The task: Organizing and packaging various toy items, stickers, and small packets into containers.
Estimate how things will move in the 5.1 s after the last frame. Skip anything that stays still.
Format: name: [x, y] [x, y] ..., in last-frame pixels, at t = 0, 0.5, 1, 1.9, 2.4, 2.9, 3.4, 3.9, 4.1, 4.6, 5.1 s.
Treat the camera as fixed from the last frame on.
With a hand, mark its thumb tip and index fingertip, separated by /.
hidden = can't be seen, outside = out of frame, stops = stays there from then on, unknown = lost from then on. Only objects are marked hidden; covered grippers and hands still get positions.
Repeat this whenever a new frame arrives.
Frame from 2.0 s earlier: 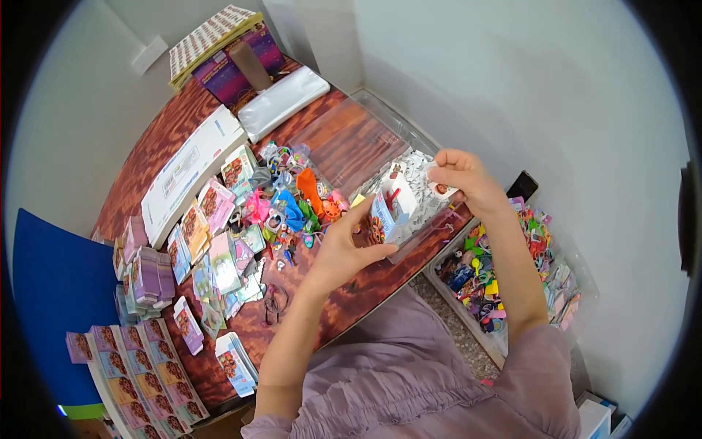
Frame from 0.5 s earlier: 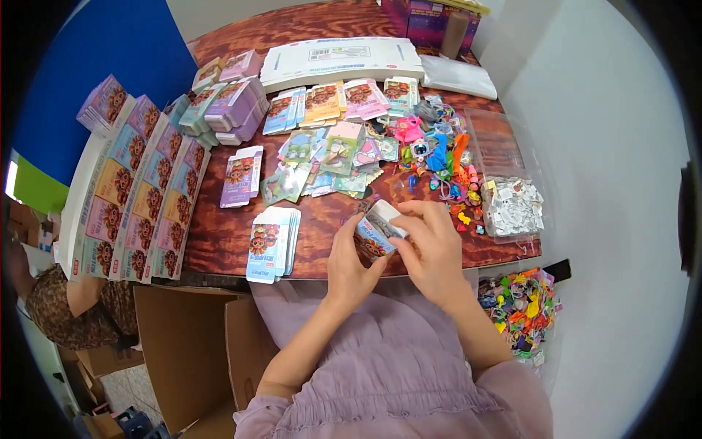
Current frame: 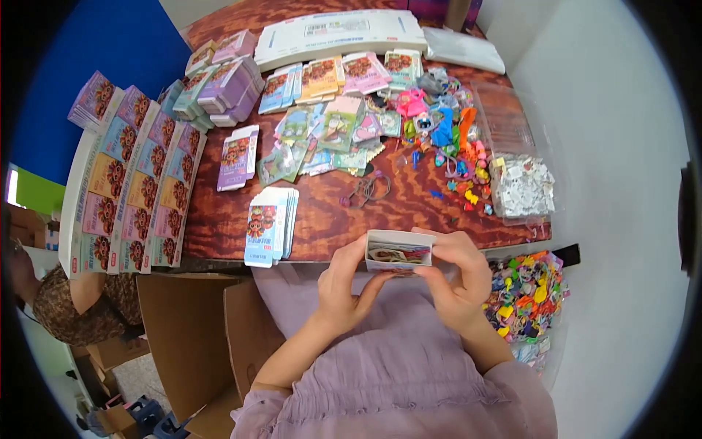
light blue cartoon box: [398, 252] [406, 278] [405, 268] [393, 278] [396, 287] [392, 283] [384, 284] [223, 231] [208, 221] stops
light blue cartoon box: [261, 229] [261, 229] [261, 229] [261, 229] [261, 229] [261, 229] [261, 229] [261, 229] [262, 239] [298, 282] [353, 270]
left hand: [388, 273]/[362, 234] [390, 287]/[388, 248] [382, 280]/[383, 260] [380, 289]/[370, 246] [386, 290]/[384, 245] [380, 282]/[382, 240] [373, 282]/[381, 250] [240, 237]/[201, 214] [221, 228]/[185, 206] [320, 314]/[325, 257] [359, 275]/[374, 261]
right hand: [417, 264]/[431, 245] [426, 268]/[424, 253] [425, 279]/[419, 260] [411, 262]/[403, 254] [414, 268]/[413, 264] [414, 266]/[407, 258] [406, 279]/[398, 265] [301, 228]/[300, 208] [272, 234]/[265, 211] [302, 274]/[292, 270] [373, 252]/[360, 249]

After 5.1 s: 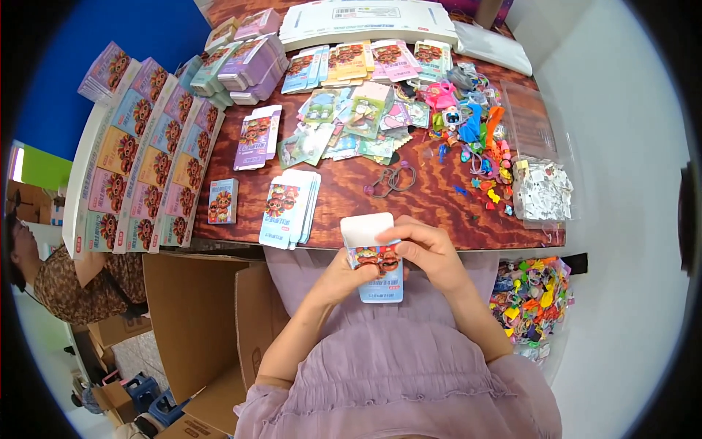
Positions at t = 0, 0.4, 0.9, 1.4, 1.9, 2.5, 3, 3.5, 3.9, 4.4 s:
light blue cartoon box: [374, 261] [380, 256] [374, 265] [379, 272] [376, 239] [346, 206] [342, 205] [356, 225] [343, 221] [347, 220]
green cartoon packet: [366, 111] [366, 111] [366, 111] [366, 111] [366, 111] [365, 114] [376, 182] [365, 209] [344, 218] [351, 217]
dark hair tie: [403, 178] [403, 178] [403, 178] [403, 178] [403, 178] [403, 178] [403, 178] [403, 178] [400, 180] [443, 185]
left hand: [380, 267]/[395, 253] [362, 263]/[355, 224] [365, 268]/[354, 234] [370, 275]/[361, 231] [353, 244]/[349, 210] [357, 232]/[324, 196] [361, 231]/[329, 194] [354, 248]/[335, 206] [354, 244]/[323, 207] [358, 246]/[331, 204]
right hand: [397, 244]/[383, 240] [401, 235]/[393, 231] [394, 253]/[392, 243] [396, 251]/[389, 242] [410, 224]/[403, 214] [370, 123]/[371, 99] [395, 174]/[398, 175] [370, 216]/[376, 195] [409, 187]/[409, 176] [458, 167]/[451, 171]

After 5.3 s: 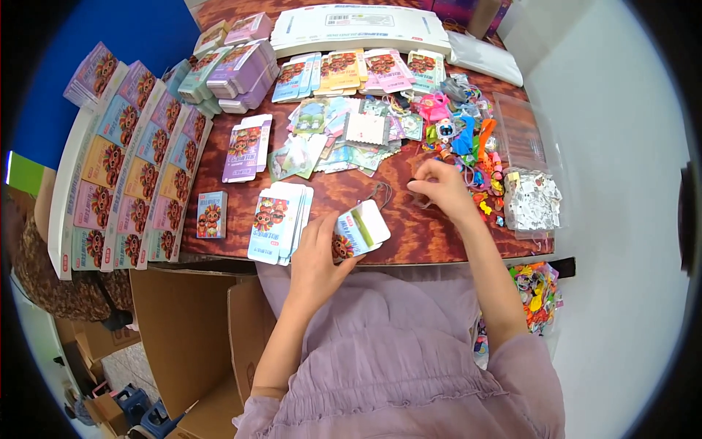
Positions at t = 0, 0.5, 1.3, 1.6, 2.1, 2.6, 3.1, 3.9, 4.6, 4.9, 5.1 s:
light blue cartoon box: [355, 234] [368, 233] [379, 239] [386, 236] [382, 234] [378, 235] [377, 234] [394, 243] [397, 253] [394, 267] [388, 268]
green cartoon packet: [363, 226] [380, 227] [398, 237] [411, 232] [406, 229] [401, 231] [401, 230] [413, 240] [403, 235] hidden hidden
dark hair tie: [420, 196] [389, 225] hidden hidden hidden hidden hidden hidden hidden hidden hidden
small white cartoon sticker: hidden hidden hidden hidden hidden [511, 193] [512, 185] [424, 232] hidden hidden hidden
left hand: [359, 256]/[335, 214] [370, 251]/[352, 214] [382, 259]/[365, 222] [389, 260]/[376, 216] [382, 259]/[370, 217] [383, 262]/[366, 220] [382, 261]/[366, 219] [398, 262]/[383, 225] [392, 267]/[371, 225] [382, 274]/[379, 243] [377, 270]/[365, 231]
right hand: [410, 185]/[418, 183] [392, 227]/[394, 214] [461, 227]/[462, 225] [520, 206]/[526, 208] [520, 209]/[525, 210] [515, 200]/[521, 200] [510, 191]/[514, 186] [430, 228]/[434, 220] [422, 240]/[425, 221] [420, 247]/[411, 241] [405, 254]/[400, 249]

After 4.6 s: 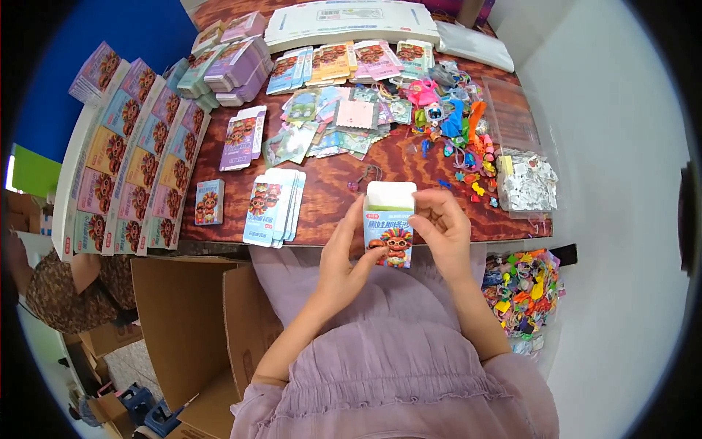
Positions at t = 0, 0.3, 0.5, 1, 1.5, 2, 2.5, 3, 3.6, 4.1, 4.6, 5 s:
light blue cartoon box: [388, 232] [385, 247] [380, 247] [377, 256] [383, 258] [383, 262] [384, 262] [384, 264] [383, 262] [340, 239] [207, 199] [200, 199]
light blue cartoon box: [263, 207] [263, 207] [263, 207] [263, 207] [263, 207] [263, 207] [263, 207] [263, 207] [263, 207] [263, 207] [265, 216] [283, 245]
left hand: [384, 247]/[362, 205] [374, 254]/[371, 223] [369, 251]/[356, 211] [365, 258]/[353, 215] [375, 265]/[374, 222] [377, 264]/[368, 237] [377, 263]/[369, 240] [378, 264]/[371, 242] [374, 257]/[375, 223] [357, 259]/[313, 198] [221, 209]/[189, 177] [295, 271]/[308, 241]
right hand: [412, 218]/[415, 199] [410, 226]/[402, 219] [396, 232]/[390, 228] [390, 233]/[387, 228] [390, 235]/[390, 232] [394, 240]/[391, 236] [392, 240]/[391, 237] [390, 240]/[389, 237] [393, 254]/[384, 240] [349, 224]/[339, 209] [276, 227]/[267, 190] [297, 239]/[289, 231]

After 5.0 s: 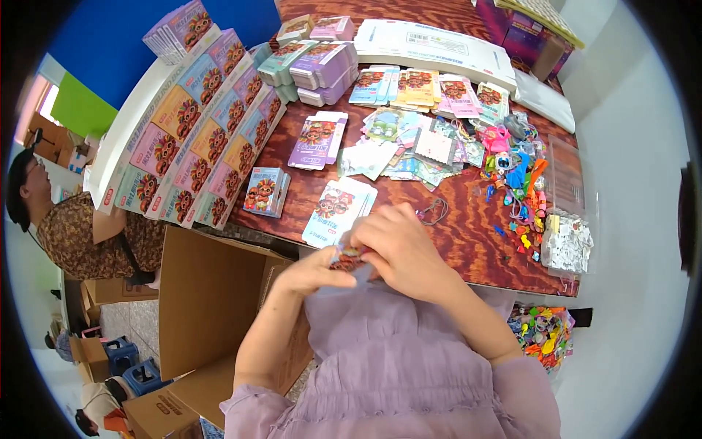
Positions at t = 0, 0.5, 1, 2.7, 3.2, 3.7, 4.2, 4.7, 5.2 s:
light blue cartoon box: [349, 258] [409, 268] [409, 266] [410, 233] [383, 227] [391, 228] [400, 257] [395, 248] [414, 242]
pale pink serrated packet: [434, 146] [434, 146] [434, 146] [434, 146] [431, 152] [444, 202] [420, 253] [401, 243] [422, 239]
hair tie with pink bead: [432, 211] [432, 211] [432, 211] [432, 211] [432, 211] [432, 211] [432, 211] [424, 218] [490, 247]
left hand: [353, 285]/[368, 258] [407, 262]/[423, 260] [384, 274]/[385, 240] [405, 270]/[394, 214] [397, 256]/[373, 215] [387, 250]/[372, 205] [391, 277]/[387, 232] [384, 269]/[377, 226] [402, 262]/[394, 220]
right hand: [364, 255]/[361, 247] [427, 250]/[417, 249] [425, 254]/[428, 245] [438, 230]/[434, 223] [438, 170]/[442, 140] [454, 210]/[449, 194] [421, 245]/[426, 223] [425, 221]/[429, 216] [495, 233]/[502, 232]

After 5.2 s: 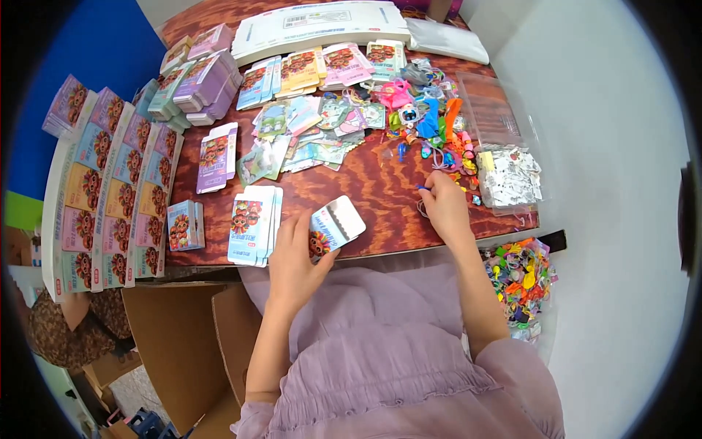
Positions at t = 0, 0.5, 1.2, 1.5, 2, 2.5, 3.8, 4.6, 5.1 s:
light blue cartoon box: [332, 228] [352, 229] [346, 234] [342, 225] [359, 224] [346, 223] [375, 224] [349, 224] [378, 252]
pale pink serrated packet: [339, 223] [358, 221] [352, 221] [349, 221] [374, 219] [361, 216] [387, 217] [351, 217] [377, 229]
hair tie with pink bead: [423, 205] [371, 219] hidden hidden hidden hidden hidden hidden hidden
small yellow-backed sticker: [486, 160] [486, 160] [486, 160] [486, 160] [486, 160] [486, 160] [401, 215] hidden hidden
left hand: [330, 251]/[306, 212] [356, 256]/[336, 214] [349, 257]/[328, 217] [348, 253]/[322, 214] [364, 250]/[346, 211] [352, 250]/[333, 208] [374, 248]/[355, 209] [367, 244]/[326, 214] [367, 264]/[353, 224]
right hand: [424, 189]/[431, 186] [372, 209]/[379, 208] [369, 233]/[367, 225] [378, 228]/[378, 215] [490, 176]/[500, 179] [517, 177]/[516, 178] [405, 214]/[408, 194] [373, 237]/[374, 227] [398, 228]/[392, 227]

